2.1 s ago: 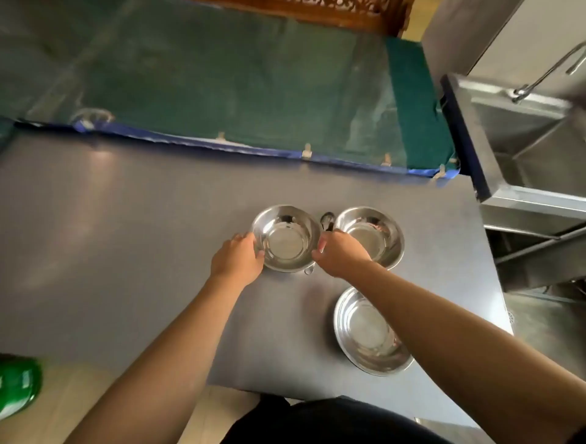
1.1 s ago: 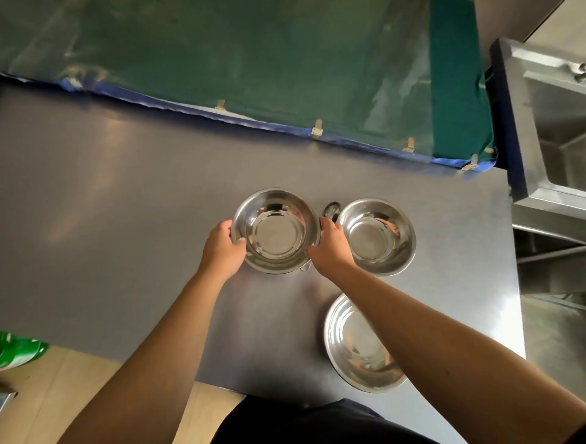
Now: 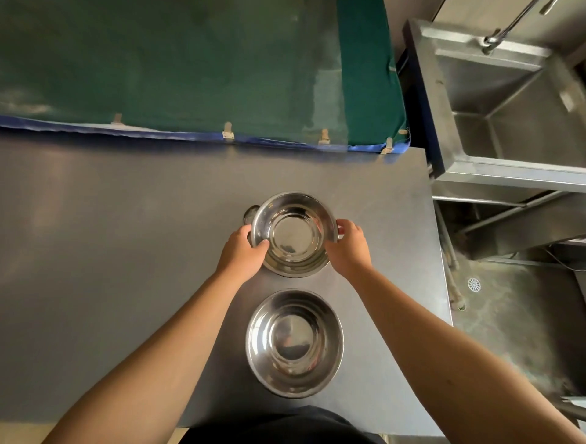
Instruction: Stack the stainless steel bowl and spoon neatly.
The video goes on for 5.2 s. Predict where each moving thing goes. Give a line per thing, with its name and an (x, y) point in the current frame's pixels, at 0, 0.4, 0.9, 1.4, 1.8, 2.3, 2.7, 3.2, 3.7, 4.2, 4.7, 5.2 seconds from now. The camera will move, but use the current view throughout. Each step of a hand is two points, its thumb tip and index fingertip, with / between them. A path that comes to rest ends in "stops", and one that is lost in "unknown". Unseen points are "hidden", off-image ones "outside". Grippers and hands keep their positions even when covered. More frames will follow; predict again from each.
stainless steel bowl: (294, 233) (304, 243) (315, 250) (320, 267) hidden hidden hidden hidden hidden hidden hidden hidden
stainless steel bowl: (295, 343) (295, 343) (297, 345) (291, 346) (296, 304) (304, 302) (304, 301) (301, 300) (299, 299) (295, 296) (290, 291) (288, 292)
metal spoon: (249, 217) (249, 217) (249, 217) (249, 217) (249, 217) (249, 217) (249, 217) (249, 217) (247, 227) (247, 231) (276, 283) (284, 298)
left hand: (266, 240)/(258, 229) (276, 253)/(265, 234) (263, 321)/(270, 316) (247, 326)/(258, 318) (251, 301)/(261, 288) (266, 295)/(274, 285) (265, 291)/(269, 277) (260, 269)/(258, 263) (241, 248)/(238, 236) (225, 245)/(229, 240) (241, 296)/(245, 296) (270, 299)/(270, 297)
right hand: (327, 233)/(332, 224) (339, 247)/(346, 234) (350, 267)/(351, 252) (353, 294)/(357, 277) (350, 326)/(345, 299) (349, 327)/(338, 313) (339, 322)/(339, 313) (337, 319)/(340, 307) (336, 313)/(338, 301) (334, 310)/(333, 296) (324, 308)/(326, 295) (318, 320)/(323, 306)

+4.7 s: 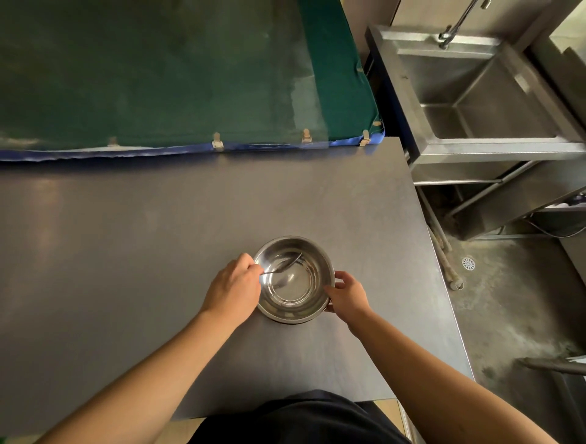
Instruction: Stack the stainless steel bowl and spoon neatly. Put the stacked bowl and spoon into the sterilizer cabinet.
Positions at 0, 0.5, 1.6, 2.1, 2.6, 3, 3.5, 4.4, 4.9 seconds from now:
stainless steel bowl: (293, 279) (290, 280) (283, 276) (303, 280) outside outside hidden hidden hidden
metal spoon: (278, 268) (288, 283) (266, 290) (285, 299) outside outside hidden hidden hidden
left hand: (248, 285)/(252, 284) (275, 285)/(275, 285) (254, 268)/(252, 264) (263, 266)/(266, 268) outside outside unknown
right hand: (326, 288)/(327, 276) (322, 299)/(325, 287) (319, 289)/(322, 271) (353, 296)/(365, 273) outside unknown

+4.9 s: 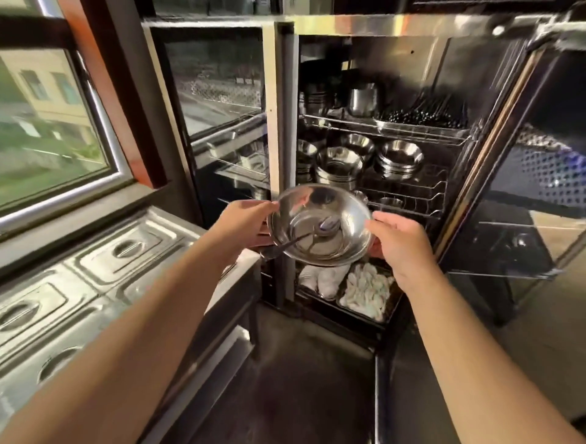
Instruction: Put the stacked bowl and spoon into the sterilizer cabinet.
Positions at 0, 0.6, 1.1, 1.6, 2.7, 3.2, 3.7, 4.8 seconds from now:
stainless steel bowl: (320, 224) (388, 183) (401, 191) (399, 198) stops
metal spoon: (303, 237) (372, 185) (388, 190) (387, 197) (381, 204) (377, 191) (377, 202) (355, 234)
left hand: (279, 206)/(280, 208) (358, 157)/(358, 163) (384, 161)/(376, 170) (388, 169)/(377, 179) (356, 207)/(357, 194) (350, 211)/(357, 195) stops
right hand: (364, 221)/(370, 213) (412, 172)/(423, 173) (415, 175)/(429, 179) (413, 186)/(421, 187) (392, 199)/(383, 199) (390, 189)/(384, 192) (377, 197)/(374, 196) (366, 232)/(360, 235)

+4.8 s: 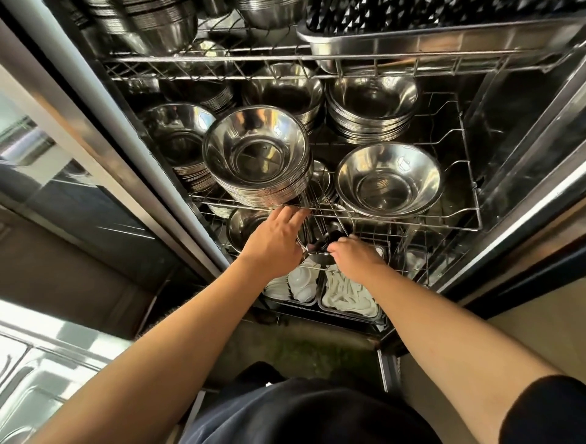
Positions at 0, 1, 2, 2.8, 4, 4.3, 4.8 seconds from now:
stainless steel bowl: (388, 180) (388, 180) (385, 180) (364, 180) (360, 180) (358, 177) (357, 185)
left hand: (299, 239)/(305, 201) (309, 243)/(306, 206) (371, 210)/(351, 163) (349, 208)/(337, 177) (352, 207)/(331, 175) (339, 205)/(330, 171) (333, 264)/(322, 207)
right hand: (338, 250)/(330, 251) (348, 262)/(345, 253) (372, 213)/(427, 158) (356, 217)/(403, 164) (394, 179)/(401, 153) (390, 188)/(399, 156) (413, 257)/(426, 213)

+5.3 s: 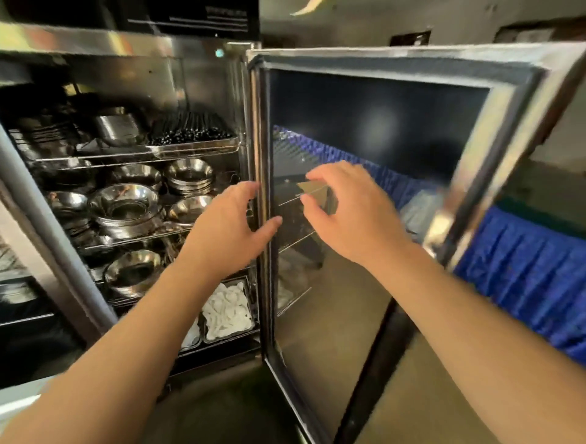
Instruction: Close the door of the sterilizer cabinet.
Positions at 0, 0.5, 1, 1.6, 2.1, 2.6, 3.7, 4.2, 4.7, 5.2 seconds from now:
glass sterilizer cabinet door: (375, 247) (378, 248) (366, 268) (291, 322) (166, 252) (104, 191) (102, 166) (114, 163) (113, 160) (119, 168)
left hand: (280, 218)/(260, 181) (505, 258)/(449, 158) (462, 262)/(427, 174) (311, 303)/(227, 211) (111, 294)/(11, 215) outside outside outside outside outside
right hand: (305, 195)/(308, 177) (508, 175)/(568, 94) (490, 208)/(495, 133) (315, 250)/(309, 208) (135, 298)/(149, 258) outside/(14, 284) outside outside outside/(9, 180) outside/(11, 178)

